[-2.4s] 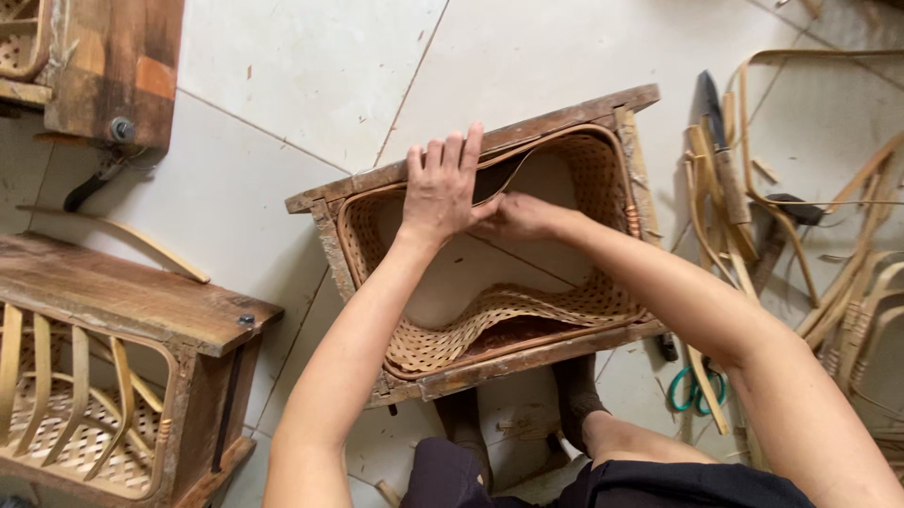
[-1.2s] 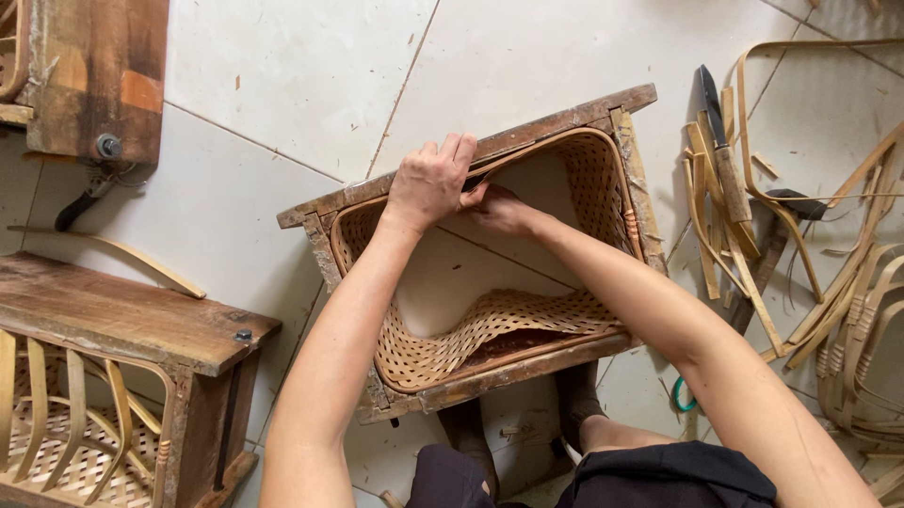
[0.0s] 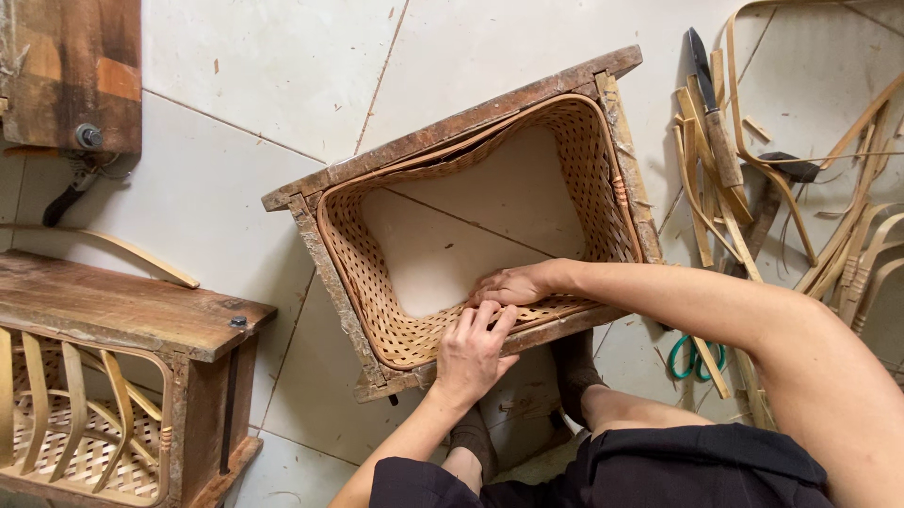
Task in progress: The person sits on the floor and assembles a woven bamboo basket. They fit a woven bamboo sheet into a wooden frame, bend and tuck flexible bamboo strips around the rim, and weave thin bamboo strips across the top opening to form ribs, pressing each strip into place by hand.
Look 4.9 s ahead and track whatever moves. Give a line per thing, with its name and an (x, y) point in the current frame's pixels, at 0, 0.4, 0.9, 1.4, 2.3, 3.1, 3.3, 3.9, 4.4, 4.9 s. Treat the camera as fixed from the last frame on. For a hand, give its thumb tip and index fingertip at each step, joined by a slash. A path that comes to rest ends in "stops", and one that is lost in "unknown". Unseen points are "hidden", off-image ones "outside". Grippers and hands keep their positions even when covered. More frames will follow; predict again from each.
woven bamboo sheet: (445, 327) (442, 330) (498, 305) stops
flat rectangular bamboo hoop: (819, 80) (819, 80) (819, 80) (896, 58) (509, 191) (486, 208) (483, 212) (475, 218) stops
left hand: (513, 359)/(512, 308) (512, 359)/(512, 316) (507, 363)/(508, 323) (494, 311)/(484, 270) (550, 277)/(562, 263) (516, 290)/(522, 276) (519, 281)/(524, 268) (454, 194)/(442, 169) (447, 183)/(453, 176) (451, 157)/(451, 174)
right hand: (478, 303)/(463, 307) (476, 321)/(459, 307) (589, 167)/(576, 147) (775, 118)/(780, 131) (590, 74)/(584, 56) (550, 102)/(576, 95) (561, 121)/(579, 118) (622, 186)/(584, 150) (593, 194)/(577, 155) (553, 237)/(542, 219)

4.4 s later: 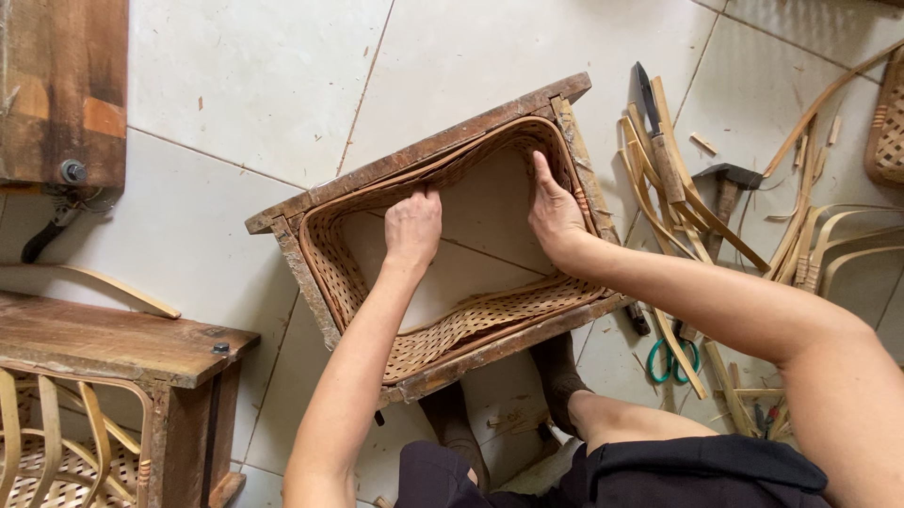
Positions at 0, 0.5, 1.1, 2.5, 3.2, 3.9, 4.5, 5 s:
left hand: (425, 206)/(429, 199) (427, 182)/(428, 197) (402, 316)/(396, 313) (403, 189)/(400, 177) (402, 183)/(394, 171) (473, 337)/(466, 321) (473, 353)/(468, 343) (473, 349)/(467, 337)
right hand: (561, 210)/(543, 175) (527, 253)/(516, 236) (470, 294)/(472, 292) (441, 167)/(432, 157) (439, 169)/(440, 162) (488, 340)/(481, 321) (491, 353)/(483, 336) (496, 346)/(484, 327)

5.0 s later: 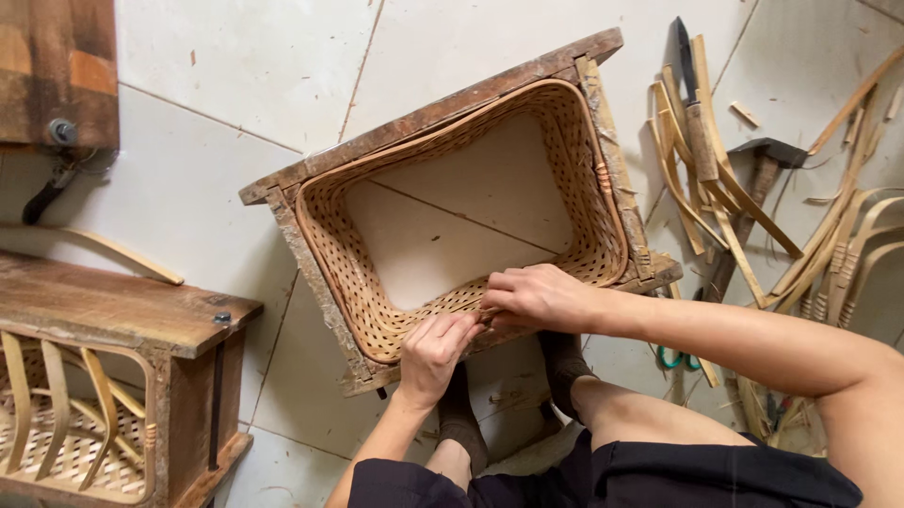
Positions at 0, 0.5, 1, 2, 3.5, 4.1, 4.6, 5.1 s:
woven bamboo sheet: (466, 299) (467, 292) (486, 305) (410, 328) stops
thin rounded bamboo hoop: hidden hidden outside outside (446, 190) (452, 191) (451, 198) (436, 187)
left hand: (478, 327)/(472, 315) (476, 326)/(473, 303) (475, 357)/(468, 327) (469, 347)/(469, 321) (404, 329)/(397, 316) (426, 349)/(402, 322) (417, 355)/(401, 328) (415, 358)/(401, 330)
right hand: (502, 325)/(491, 305) (511, 319)/(487, 308) (499, 351)/(484, 328) (865, 340)/(873, 346) (481, 304)/(431, 307) (463, 317)/(445, 313) (470, 311)/(448, 298) (577, 68)/(589, 65)

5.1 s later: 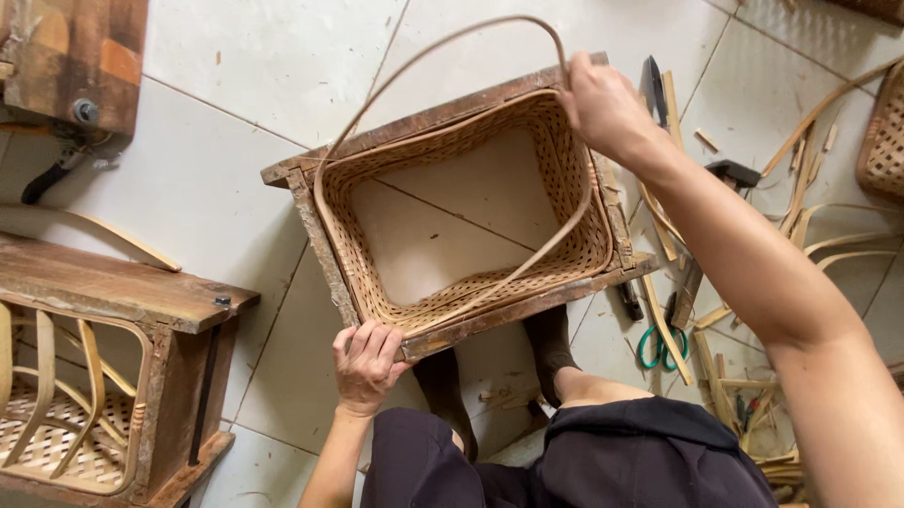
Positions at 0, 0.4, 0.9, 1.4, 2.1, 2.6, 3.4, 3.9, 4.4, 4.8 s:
thin rounded bamboo hoop: (452, 181) (459, 199) (456, 196) (459, 199) (463, 207) (459, 222) (465, 231) (466, 242) (460, 246) (458, 248)
left hand: (410, 359)/(399, 331) (411, 362)/(398, 332) (413, 352)/(395, 326) (419, 342)/(400, 316) (427, 337)/(410, 311) (422, 345)/(408, 324) (424, 363)/(409, 350) (337, 239)/(314, 247) (433, 206)/(442, 170) (468, 197)/(465, 182)
right hand: (567, 98)/(577, 97) (578, 127)/(578, 127) (604, 282)/(579, 244) (602, 270)/(584, 250) (586, 285)/(581, 254) (588, 296)/(597, 278) (440, 146)/(426, 143) (467, 210)/(451, 202) (453, 202)/(444, 190) (576, 200)/(595, 176)

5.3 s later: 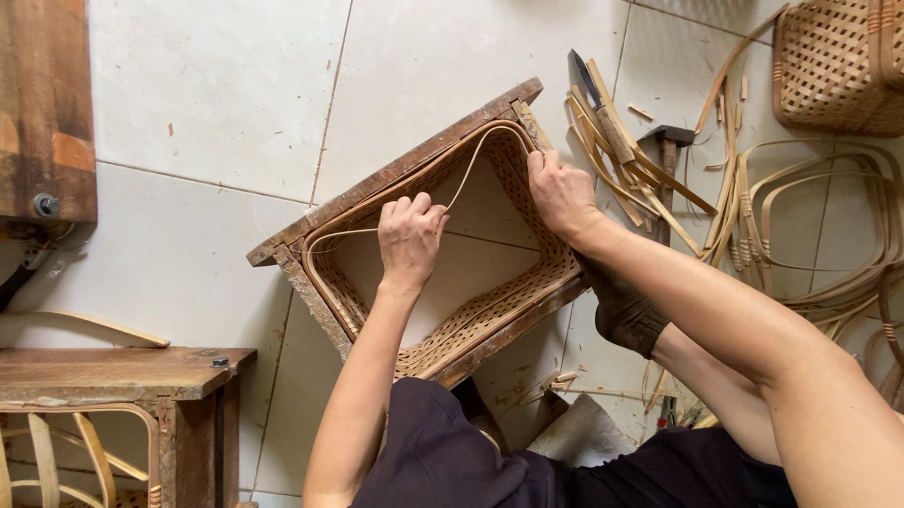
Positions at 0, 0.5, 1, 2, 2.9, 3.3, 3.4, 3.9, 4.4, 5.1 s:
rectangular wooden frame: (431, 247) (431, 247) (431, 247) (440, 232) (434, 227) (436, 228) (436, 229) (435, 221) stops
thin rounded bamboo hoop: (438, 251) (439, 248) (441, 240) (446, 255) (451, 248) (448, 251) (447, 251) (443, 252) (433, 262) (454, 241)
left hand: (447, 211)/(441, 208) (442, 190)/(434, 199) (443, 189)/(433, 192) (451, 196)/(404, 149) (457, 169)/(412, 155) (453, 170)/(411, 160) (453, 170)/(410, 160) (451, 226)/(419, 184) (508, 325)/(496, 301) (502, 330)/(496, 295)
right hand: (543, 162)/(543, 159) (542, 179)/(555, 171) (594, 269)/(569, 254) (479, 324)/(478, 308) (452, 337)/(459, 323) (452, 341)/(459, 324) (451, 340)/(459, 323) (515, 316)/(509, 295) (579, 270)/(583, 262) (340, 319)/(356, 309)

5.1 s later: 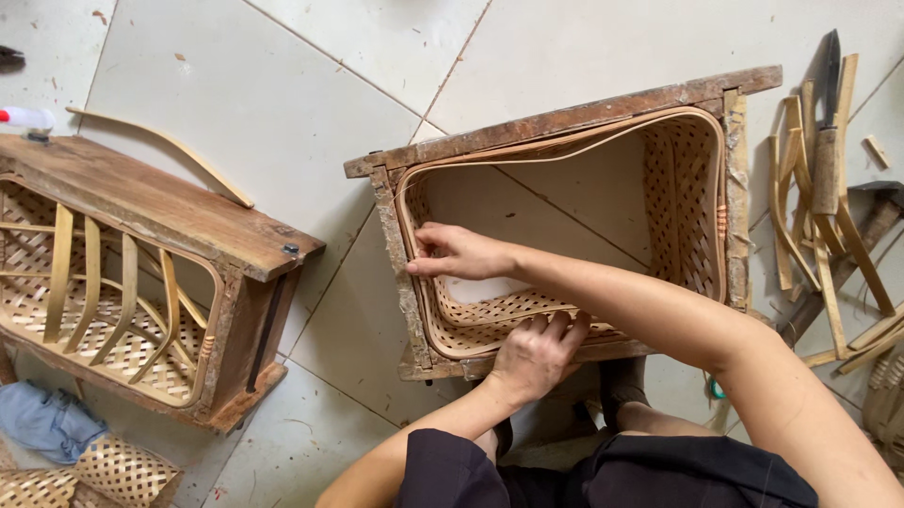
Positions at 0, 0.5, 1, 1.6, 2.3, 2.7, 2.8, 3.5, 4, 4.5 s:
rectangular wooden frame: (565, 233) (565, 233) (565, 233) (496, 175) (497, 182) (517, 252) (516, 248) (504, 238) stops
thin rounded bamboo hoop: (562, 233) (566, 231) (557, 233) (509, 227) stops
curved flat bamboo strip: (864, 264) (864, 264) (864, 264) (834, 258) (853, 309) outside outside (646, 189) (608, 222) (595, 187)
left hand: (569, 348)/(581, 313) (573, 342)/(585, 321) (567, 353)/(576, 326) (448, 297)/(484, 238) (581, 331)/(564, 279) (624, 357)/(605, 304) (638, 341)/(625, 296) (679, 307)/(659, 260) (681, 285)/(677, 274) (675, 274)/(671, 265)
right hand: (411, 271)/(430, 262) (414, 266)/(432, 259) (411, 274)/(421, 259) (846, 280)/(866, 264) (865, 342)/(877, 327) outside outside (593, 184)/(609, 156) (523, 145)/(549, 133) (516, 104)/(536, 104)

